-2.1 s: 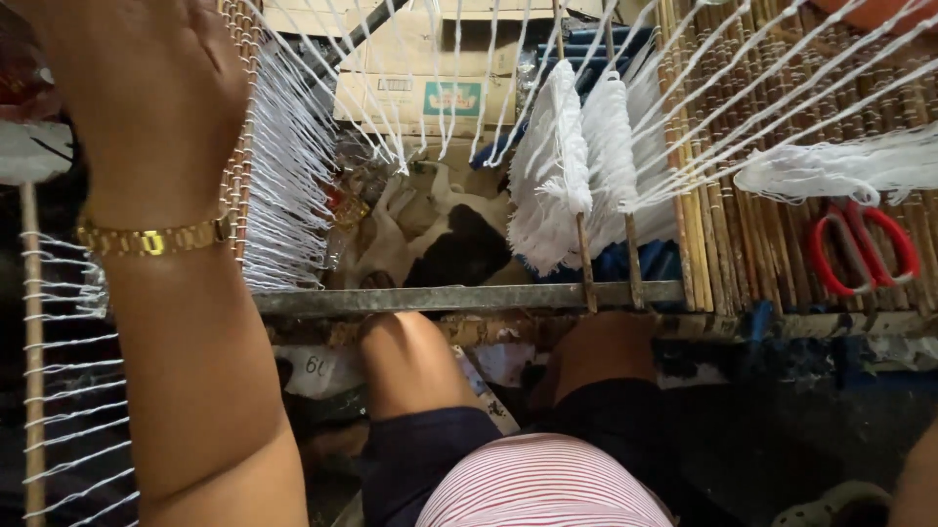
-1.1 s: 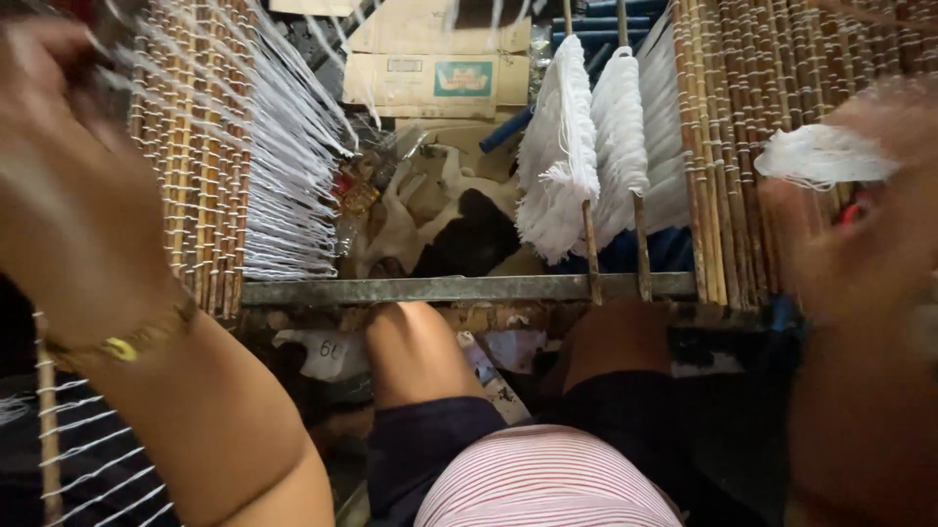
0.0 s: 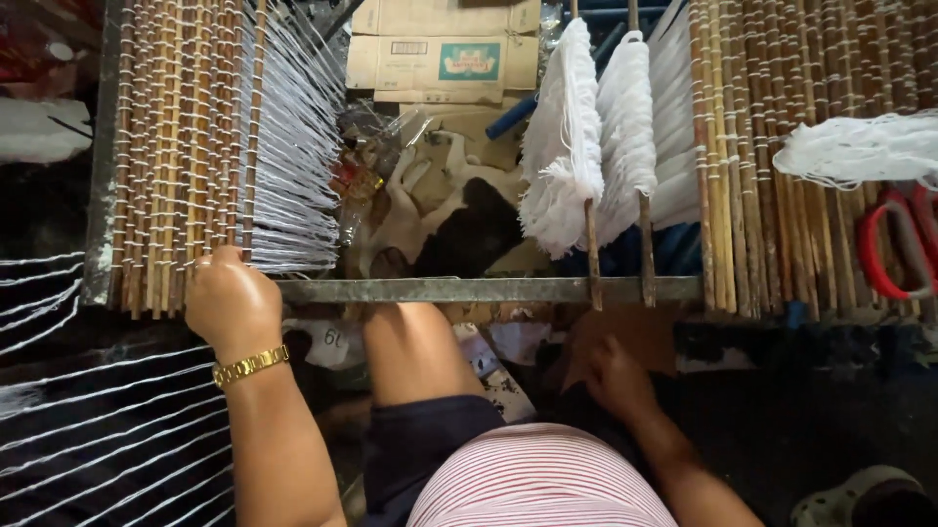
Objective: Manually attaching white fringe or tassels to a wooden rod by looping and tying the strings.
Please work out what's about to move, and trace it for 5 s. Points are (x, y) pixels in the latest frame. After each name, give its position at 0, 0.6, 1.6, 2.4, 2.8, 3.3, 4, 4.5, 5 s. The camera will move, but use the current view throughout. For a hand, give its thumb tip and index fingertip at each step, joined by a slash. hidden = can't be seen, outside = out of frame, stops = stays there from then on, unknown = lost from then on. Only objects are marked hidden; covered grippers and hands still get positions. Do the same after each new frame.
wooden rod with spaced white strings: (255, 124) (244, 141) (242, 161) stops
left hand: (248, 275)/(245, 266) (248, 271)/(238, 264) (393, 220)/(381, 219) (390, 224)/(381, 231) (391, 226)/(382, 232) (391, 225)/(383, 230) (392, 226)/(384, 232) (391, 227)/(384, 233) (400, 228)/(389, 231)
right hand: (587, 375)/(591, 360) (590, 363)/(595, 348) (619, 299)/(619, 311) (599, 318)/(601, 312) (588, 301)/(605, 327) (584, 309)/(607, 322) (583, 303)/(602, 324) (587, 303)/(605, 324) (597, 337)/(613, 312)

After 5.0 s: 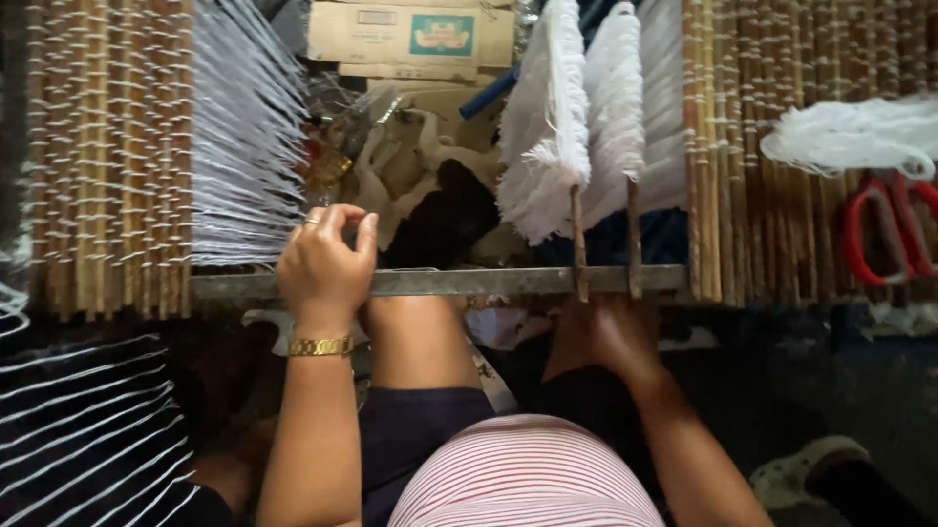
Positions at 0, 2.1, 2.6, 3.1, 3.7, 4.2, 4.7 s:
bundle of white string loops: (857, 136) (511, 296) (432, 334) (355, 263) (337, 261) (349, 268) (359, 281)
long tapered wooden rod: hidden hidden hidden hidden (584, 272) (586, 284) (565, 306)
left hand: (370, 220)/(359, 223) (567, 296)/(578, 238) (448, 325)/(472, 275) (327, 246)/(315, 208) (300, 243)/(270, 208) (296, 259)/(282, 230) (260, 268)/(254, 224)
right hand: (577, 329)/(593, 303) outside/(901, 233) unknown

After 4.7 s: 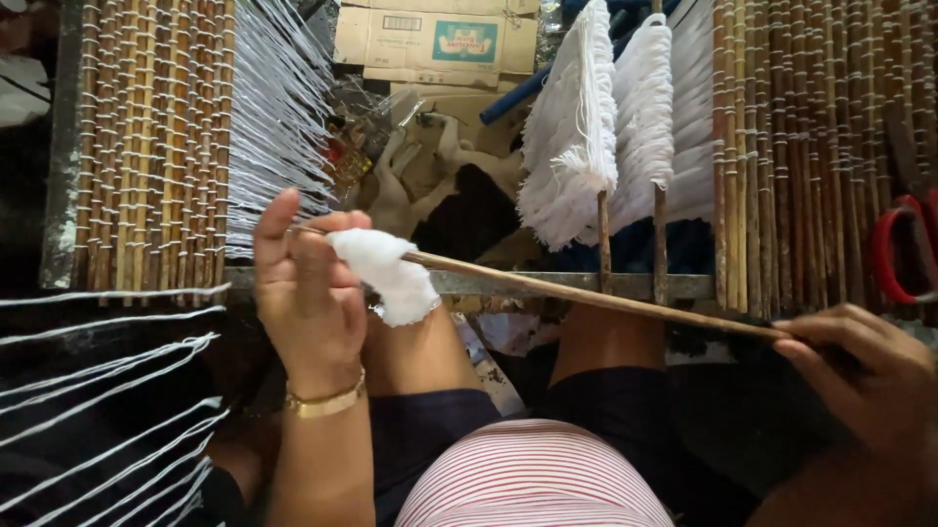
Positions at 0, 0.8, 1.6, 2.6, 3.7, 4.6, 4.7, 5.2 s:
bundle of white string loops: (390, 272) (546, 354) (558, 357) (566, 328) (562, 326) (560, 325) (558, 325) (567, 325)
long tapered wooden rod: (601, 300) (606, 336) (522, 339) (498, 301) stops
left hand: (312, 250)/(305, 208) (523, 346)/(542, 319) (549, 354)/(561, 342) (552, 357)/(552, 330) (551, 342)/(549, 323) (523, 320)/(557, 318) (513, 316)/(551, 316) (545, 340)/(554, 330)
right hand: (776, 343)/(776, 333) (636, 347)/(631, 317) (600, 352)/(576, 332) (588, 319)/(578, 308) (587, 313)/(571, 301) (554, 327)/(578, 309) (554, 329)/(576, 313) (550, 337)/(578, 309)

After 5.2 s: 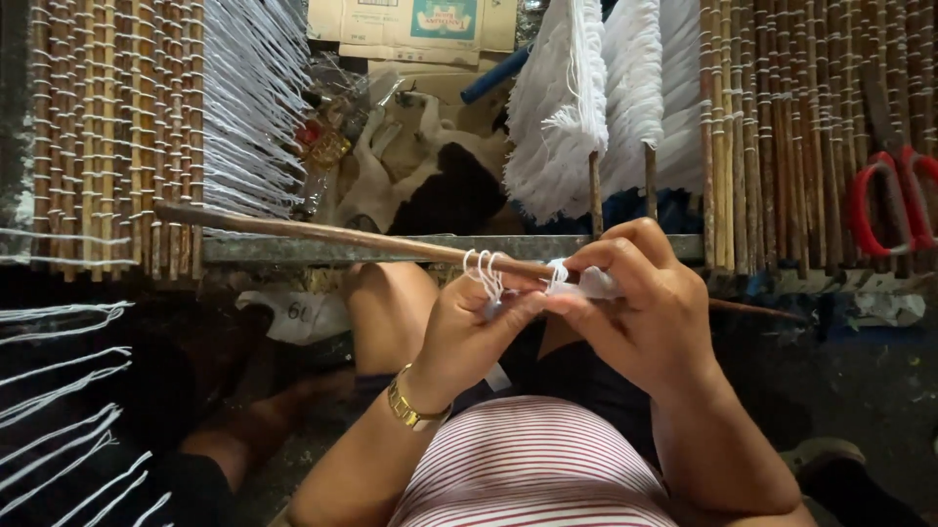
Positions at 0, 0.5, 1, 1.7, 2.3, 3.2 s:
long tapered wooden rod: (491, 261) (547, 265) (515, 254) stops
left hand: (542, 298)/(551, 289) (468, 281)/(487, 270) (450, 258)/(483, 268) (476, 269)/(480, 232) (484, 273)/(464, 265) (320, 242)/(339, 245)
right hand: (548, 294)/(575, 265) (585, 265)/(610, 256) (584, 265)/(602, 254) (586, 264)/(605, 252) (595, 264)/(611, 251) (626, 268)/(639, 262)

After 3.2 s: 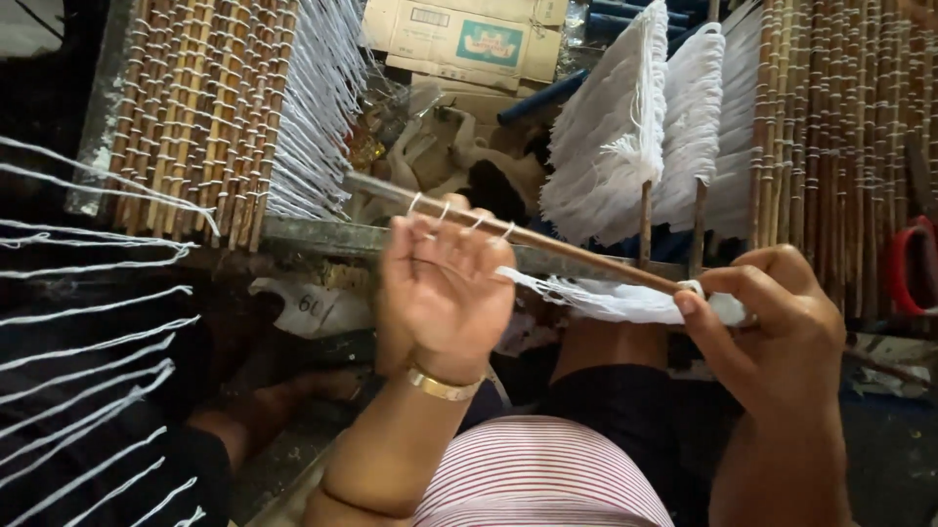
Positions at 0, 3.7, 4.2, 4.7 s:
bundle of white string loops: (630, 302) (737, 95) (725, 106) (726, 105)
long tapered wooden rod: (586, 258) hidden outside outside
left hand: (401, 227)/(425, 230) (727, 41)/(739, 20) outside outside

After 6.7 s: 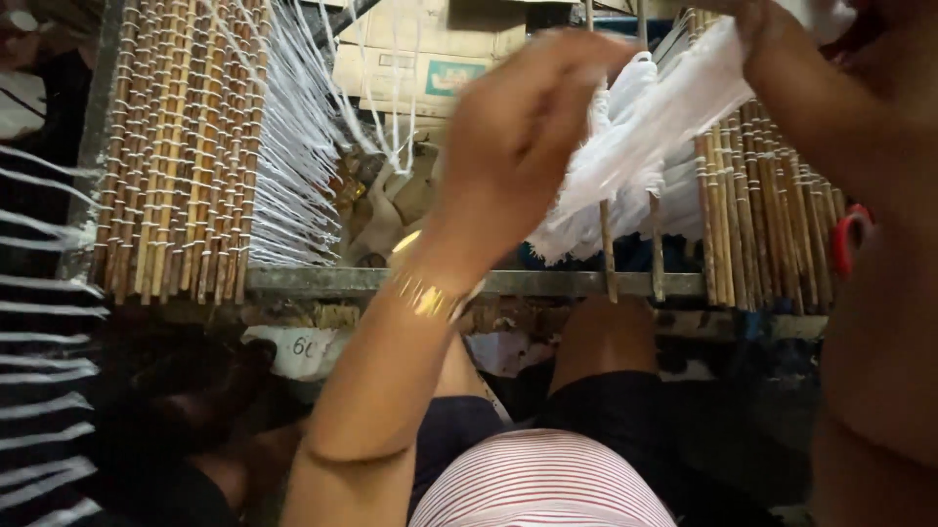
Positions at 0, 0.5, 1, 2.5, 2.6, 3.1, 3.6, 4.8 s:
bundle of white string loops: (667, 117) (690, 117) (644, 187) (594, 437) (599, 444) (619, 478) (628, 446) (629, 431)
long tapered wooden rod: hidden outside (463, 96) (412, 375) (420, 375) (430, 431) (448, 396) (419, 346)
left hand: (588, 67)/(627, 52) (366, 7)/(382, 17) (592, 138)/(643, 101) (460, 383)/(491, 358) (445, 405)/(469, 371) (616, 455)/(626, 432) (597, 441)/(564, 408) (424, 380)/(450, 369)
right hand: outside (811, 10)/outside (718, 131)/(703, 91) (600, 400)/(612, 391) (605, 402)/(619, 394) (671, 452)/(626, 427) (666, 441)/(653, 414) (656, 392)/(653, 385)

